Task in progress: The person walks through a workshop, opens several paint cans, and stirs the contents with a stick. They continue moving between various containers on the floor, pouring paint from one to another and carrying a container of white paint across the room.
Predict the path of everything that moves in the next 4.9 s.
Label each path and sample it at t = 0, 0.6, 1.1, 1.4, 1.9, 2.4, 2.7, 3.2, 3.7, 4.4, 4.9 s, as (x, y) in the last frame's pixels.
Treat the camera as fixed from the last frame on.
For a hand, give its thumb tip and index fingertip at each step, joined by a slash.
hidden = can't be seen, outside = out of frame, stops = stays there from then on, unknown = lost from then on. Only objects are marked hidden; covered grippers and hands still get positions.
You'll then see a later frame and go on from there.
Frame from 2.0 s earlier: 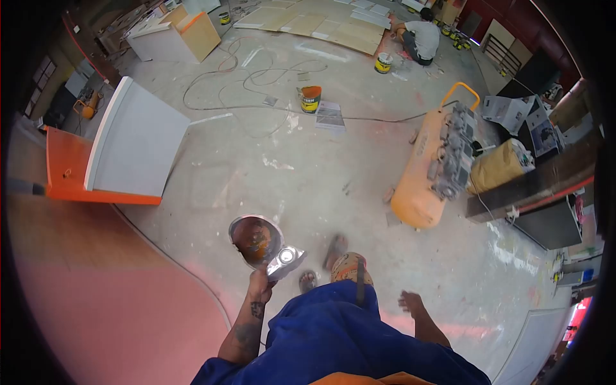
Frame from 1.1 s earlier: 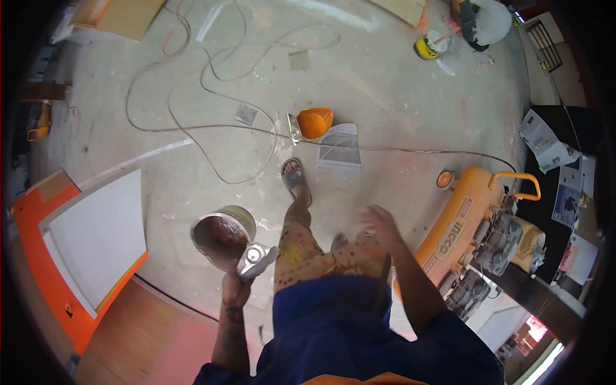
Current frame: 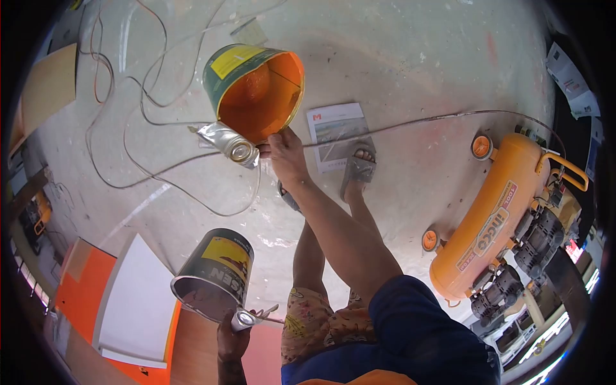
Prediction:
open paint can with pinkish-brown inside: (214, 275) (224, 278) (298, 209) hidden hidden hidden hidden hidden hidden hidden hidden
open paint can with orange inside: (254, 92) (291, 37) (477, 146) (511, 155) (550, 40) hidden hidden hidden hidden hidden hidden
left hand: (250, 317)/(244, 312) (265, 328)/(249, 313) (265, 311)/(240, 248) unknown
right hand: (272, 130)/(266, 128) (355, 80)/(351, 80) (523, 200)/(514, 198) (548, 212)/(537, 211) unknown

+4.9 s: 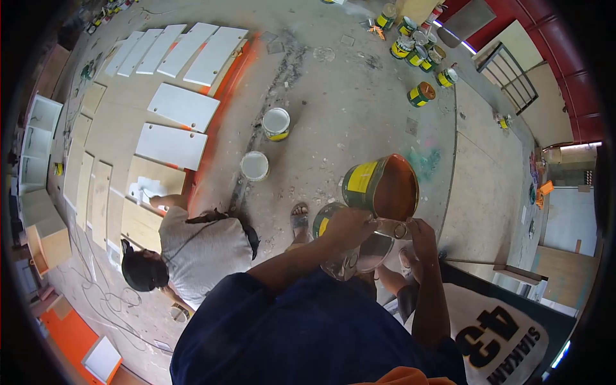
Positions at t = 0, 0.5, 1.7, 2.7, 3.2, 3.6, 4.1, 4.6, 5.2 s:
open paint can with pinkish-brown inside: (354, 241) (386, 115) outside outside outside outside outside outside outside
open paint can with orange inside: (381, 189) (386, 80) outside outside outside outside outside outside outside
open paint can with blue-gray inside: hidden hidden (433, 28) (428, 25) (428, 26) outside outside (400, 4) outside
left hand: (379, 225)/(366, 225) (391, 98)/(383, 105) outside outside outside outside outside outside outside
right hand: (410, 221)/(407, 224) (413, 100)/(406, 104) (441, 64)/(439, 68) (422, 33)/(422, 32) (434, 35)/(434, 36) (436, 6)/(435, 5) (406, 5)/(406, 7) (398, 13)/(397, 15) (398, 10)/(397, 10)

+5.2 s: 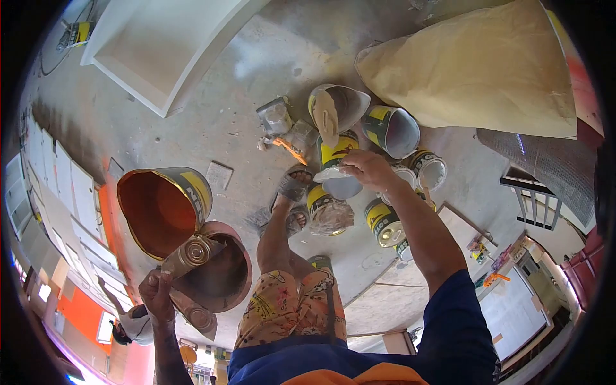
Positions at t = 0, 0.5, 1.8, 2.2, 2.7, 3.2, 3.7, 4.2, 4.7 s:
open paint can with pinkish-brown inside: (214, 267) (211, 267) (191, 287) (173, 315) (97, 335) hidden hidden hidden hidden
open paint can with orange inside: (164, 211) (159, 210) (144, 239) (126, 289) (73, 321) hidden hidden hidden hidden
open paint can with blue-gray inside: (339, 166) (322, 216) (247, 147) (233, 174) (52, 244) hidden hidden hidden hidden
open gray paint can with beige lid flap: (337, 108) (337, 108) (342, 108) (321, 161) (262, 263) hidden hidden hidden hidden
left hand: (164, 274)/(168, 283) (161, 272)/(165, 281) (152, 294)/(159, 301) (143, 326)/(151, 329) (93, 340)/(98, 342) unknown
right hand: (346, 171)/(346, 165) (357, 157)/(355, 160) (328, 133)/(336, 130) (324, 166)/(339, 165) unknown

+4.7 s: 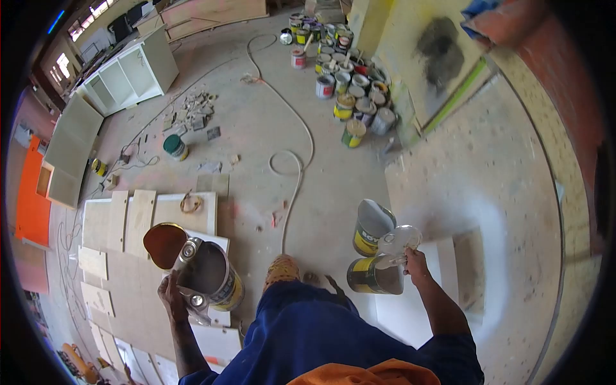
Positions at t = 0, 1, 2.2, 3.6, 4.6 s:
open paint can with pinkish-brown inside: (211, 274) (236, 39) (245, 9) (280, 7) (278, 6)
open paint can with orange inside: (167, 245) (222, 22) (246, 1) (286, 3) (285, 8)
open paint can with blue-gray inside: (373, 227) (319, 24) (293, 23) (305, 39) (305, 39)
open gray paint can with beige lid flap: (375, 275) (333, 63) (309, 29) (321, 34) (321, 34)
left hand: (173, 273)/(182, 274) (218, 35)/(221, 37) (237, 1)/(236, 3) (277, 4)/(274, 5) (276, 5)/(277, 5)
right hand: (406, 248)/(404, 257) (341, 30)/(341, 34) (303, 23)/(303, 24) (303, 18)/(303, 20) (282, 10)/(280, 12)

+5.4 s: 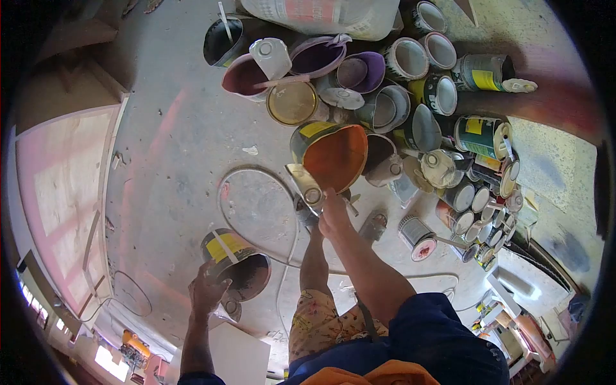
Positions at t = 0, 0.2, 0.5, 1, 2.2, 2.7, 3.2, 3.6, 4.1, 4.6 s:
open paint can with pinkish-brown inside: (237, 264) (237, 263) (242, 257) (243, 257) (447, 252) (421, 214) (417, 214) (429, 195) stops
open paint can with orange inside: (330, 155) (339, 148) (344, 144) (338, 129) (344, 135) (344, 135) (344, 135) (344, 135) (344, 135) hidden
left hand: (229, 285)/(212, 263) (230, 285)/(214, 264) (233, 282)/(217, 261) (235, 280)/(219, 260) (445, 264)/(443, 248) (419, 230)/(413, 216) (410, 232)/(399, 227) (427, 213)/(414, 206) (394, 261)/(388, 258) (444, 280)/(437, 273)
right hand: (323, 190)/(314, 190) (337, 182)/(327, 182) (344, 184)/(337, 187) (338, 156)/(335, 157) (443, 269)/(434, 265) (424, 220)/(421, 216) (429, 216)/(428, 212) (436, 197)/(435, 193) (448, 261)/(447, 254) (363, 357)/(360, 356)

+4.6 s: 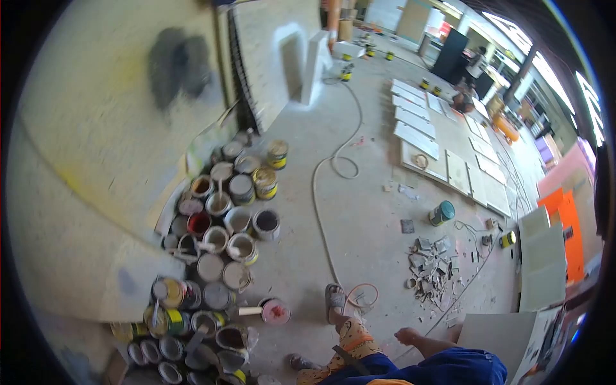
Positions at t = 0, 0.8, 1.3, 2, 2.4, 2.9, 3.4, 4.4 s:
left hand: (255, 364)/(255, 366) (353, 184)/(349, 189) (357, 112)/(353, 114) (383, 80)/(381, 82) (388, 58)/(387, 60) (375, 54)/(374, 56) (367, 55)/(365, 56) (374, 42)/(373, 43)
right hand: (395, 340)/(397, 339) (444, 213)/(439, 218) (436, 157)/(433, 161) (426, 94)/(424, 98) (414, 107)/(413, 109) (415, 78)/(415, 80) (396, 49)/(396, 50) (402, 35)/(402, 37)

